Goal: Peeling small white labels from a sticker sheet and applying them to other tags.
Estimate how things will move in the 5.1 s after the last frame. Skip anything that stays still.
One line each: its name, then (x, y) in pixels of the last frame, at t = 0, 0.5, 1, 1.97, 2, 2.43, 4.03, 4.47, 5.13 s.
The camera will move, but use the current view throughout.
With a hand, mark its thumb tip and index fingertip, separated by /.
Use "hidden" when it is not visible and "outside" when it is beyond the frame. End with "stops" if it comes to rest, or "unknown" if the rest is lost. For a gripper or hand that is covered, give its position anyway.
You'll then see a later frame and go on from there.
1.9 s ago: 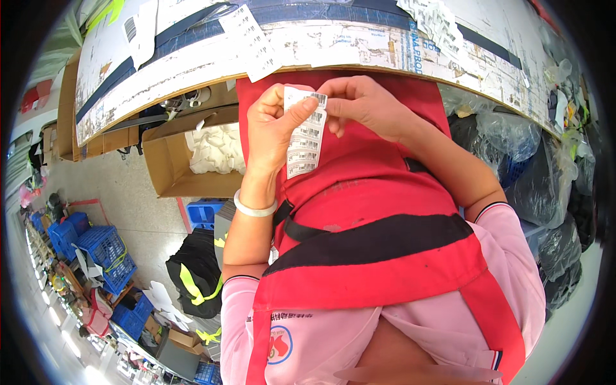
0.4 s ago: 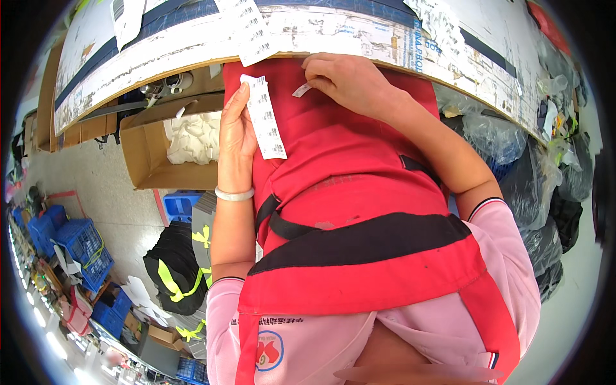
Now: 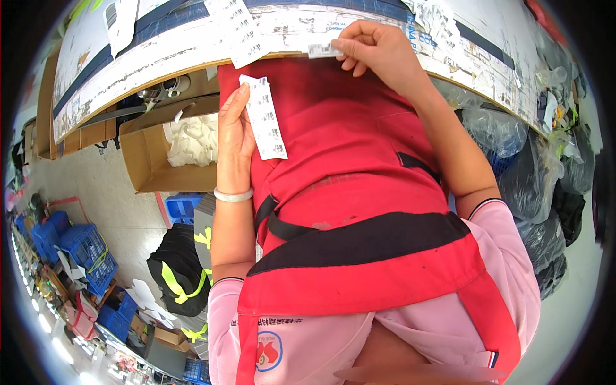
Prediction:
white barcode sticker sheet: (265, 117) (267, 117) (267, 117) (284, 112) (285, 113) (302, 115) hidden (287, 118) (283, 119)
small white barcode label: (324, 49) (321, 41) (319, 41) (440, 48) (435, 46) hidden hidden hidden hidden
small white barcode label: (258, 84) (261, 84) (261, 83) (282, 78) (281, 79) (305, 83) (317, 43) (316, 45) (448, 38)
small white barcode label: (262, 100) (264, 101) (264, 100) (283, 96) (283, 96) (303, 102) hidden (285, 99) (282, 99)
small white barcode label: (266, 116) (268, 117) (268, 116) (284, 114) (286, 114) (303, 119) hidden (288, 116) (284, 115)
small white barcode label: (269, 133) (271, 134) (271, 133) (288, 130) (289, 130) (302, 135) hidden (290, 132) (287, 132)
small white barcode label: (273, 149) (275, 149) (274, 149) (291, 148) (292, 147) (302, 150) hidden (291, 149) (289, 149)
left hand: (243, 87)/(251, 83) (247, 88)/(256, 85) (247, 88)/(256, 84) (263, 81)/(271, 78) (264, 80)/(272, 77) (288, 85)/(293, 82) unknown
right hand: (338, 44)/(338, 48) (333, 33)/(338, 39) (330, 33)/(337, 39) (448, 46)/(452, 51) (442, 48)/(449, 54) (348, 71)/(340, 70) (336, 34)/(337, 40) (332, 35)/(333, 42) (456, 36)/(455, 39)

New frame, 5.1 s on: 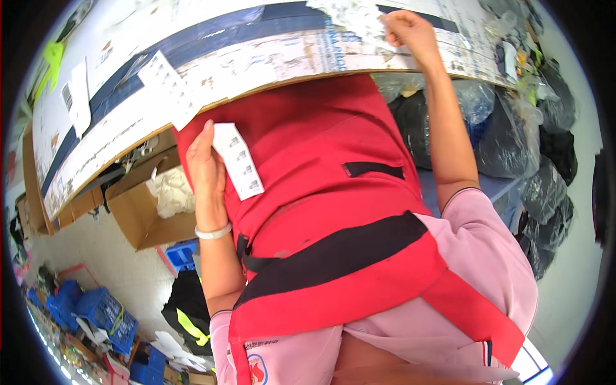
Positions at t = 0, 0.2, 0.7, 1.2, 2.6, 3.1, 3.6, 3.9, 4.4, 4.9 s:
small white barcode label: (231, 142) (229, 144) (231, 143) (232, 143) (248, 84) (245, 79) stops
small white barcode label: (244, 171) (243, 173) (245, 172) (245, 171) (252, 163) stops
small white barcode label: (250, 187) (249, 187) (252, 187) (252, 186) (260, 176) stops
left hand: (208, 125)/(219, 125) (207, 126)/(217, 128) (207, 125)/(218, 127) (208, 125)/(218, 125) (212, 122)/(242, 128) (219, 124)/(241, 128) stops
right hand: (381, 20)/(382, 24) (372, 29)/(384, 29) (285, 53)/(276, 53) (277, 51)/(273, 49) (258, 76)/(260, 79) (251, 72)/(259, 75) stops

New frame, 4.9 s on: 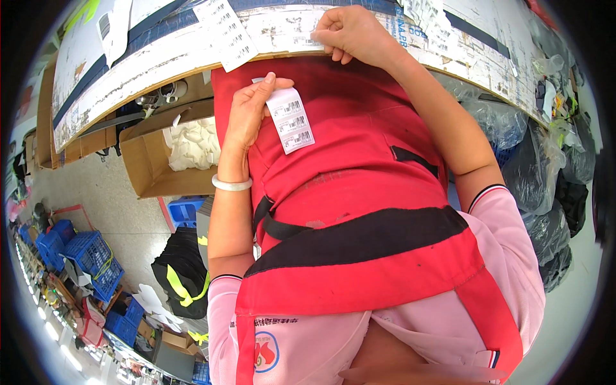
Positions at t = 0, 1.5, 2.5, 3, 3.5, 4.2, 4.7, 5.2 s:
small white barcode label: (286, 107) (288, 103) (312, 37) (309, 40) (309, 39) (307, 40) (383, 27) hidden
small white barcode label: (297, 139) (301, 136) (302, 142) (302, 142) hidden hidden (297, 142) (308, 129)
left hand: (270, 76)/(290, 85) (274, 86)/(284, 83) stops
right hand: (317, 33)/(323, 40) (308, 103)/(308, 110) (326, 31)/(329, 36) (320, 33)/(325, 39) (324, 32)/(327, 38) (323, 32)/(326, 39) (405, 27)/(401, 32) (397, 49)/(401, 47)

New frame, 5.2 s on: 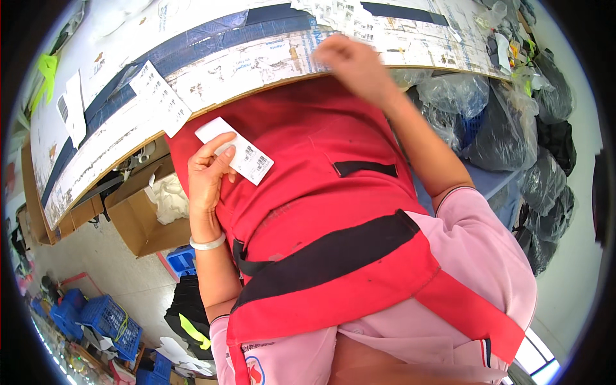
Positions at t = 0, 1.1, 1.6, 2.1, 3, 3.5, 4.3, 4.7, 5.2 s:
white barcode sticker sheet: (237, 150) (236, 157) (236, 156) (236, 156) (235, 151) (233, 143) (225, 137) (231, 146) (232, 145)
small white barcode label: (245, 157) (234, 88) (233, 86) (233, 87) (358, 39) hidden hidden hidden hidden
small white barcode label: (258, 167) (251, 175) (252, 173) (252, 173) (252, 167) (247, 153) (233, 115) (234, 87) (233, 86)
left hand: (232, 151)/(232, 136) (209, 138)/(238, 142) (216, 137)/(239, 141) (218, 138)/(239, 142) (228, 145)/(234, 137) (233, 145)/(235, 134) (210, 141)/(234, 145) (215, 137)/(238, 140) (217, 137)/(238, 140)
right hand: (318, 63)/(323, 59) (243, 80)/(248, 83) (243, 74)/(249, 78) (244, 74)/(248, 78) (366, 37)/(380, 38) (257, 150)/(262, 150) (245, 105)/(246, 107) (246, 72)/(250, 77) (244, 74)/(248, 77)

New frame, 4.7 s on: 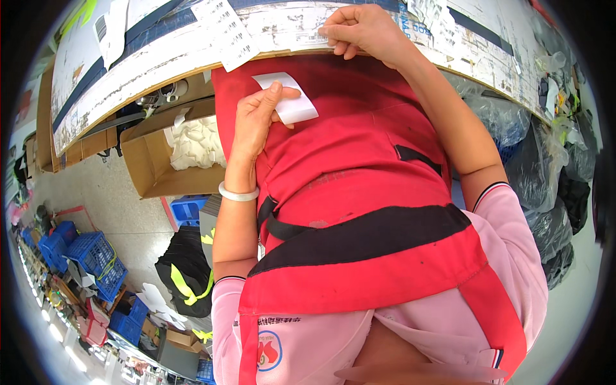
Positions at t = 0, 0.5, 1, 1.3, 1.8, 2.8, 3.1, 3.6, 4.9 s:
white barcode sticker sheet: (289, 98) (290, 98) (290, 97) (290, 98) (288, 96) (302, 111) (298, 109) (300, 108) hidden
small white barcode label: (311, 39) (309, 38) (308, 38) (308, 39) (308, 45) (319, 90) (318, 95) (344, 83) hidden
left hand: (275, 83)/(296, 95) (277, 84)/(296, 95) (278, 84)/(297, 94) (278, 85)/(297, 95) (274, 84)/(294, 92) (298, 99)/(306, 100) (302, 103)/(307, 103) (302, 107)/(305, 104) (205, 117)/(205, 111)
right hand: (328, 29)/(330, 35) (326, 30)/(328, 35) (325, 29)/(329, 36) (325, 29)/(328, 36) (323, 37)/(325, 42) (333, 77)/(327, 89) (333, 82)/(328, 91) (363, 66)/(355, 73) (271, 63)/(260, 40)

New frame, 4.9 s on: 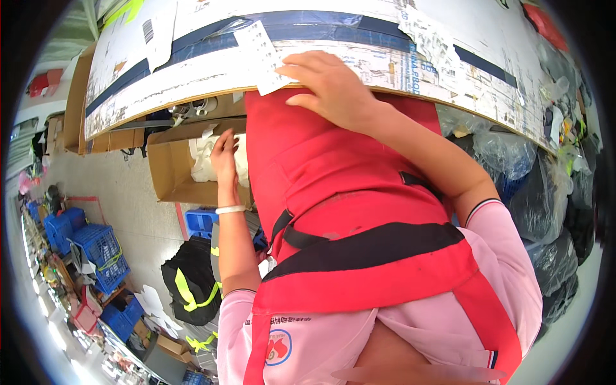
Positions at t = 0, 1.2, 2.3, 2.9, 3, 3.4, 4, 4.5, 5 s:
white barcode sticker sheet: (262, 58) (282, 128) (303, 145) (311, 139) (311, 138) (312, 141) (296, 142) stops
small white barcode label: hidden hidden (303, 108) (314, 102) (314, 102) (315, 101) (340, 77) (328, 76) (329, 76)
left hand: (231, 135)/(231, 130) (279, 119)/(288, 116) (309, 114)/(307, 109) (311, 115)/(316, 112) (312, 114)/(317, 111) (314, 115)/(320, 112) (296, 112)/(302, 111) stops
right hand: (296, 94)/(288, 72) (301, 110)/(301, 105) (330, 104)/(325, 107) (331, 86)/(328, 90) (335, 80)/(329, 82) (330, 86)/(329, 92) (349, 63)/(350, 69) (338, 70)/(343, 75) (337, 69)/(342, 74)

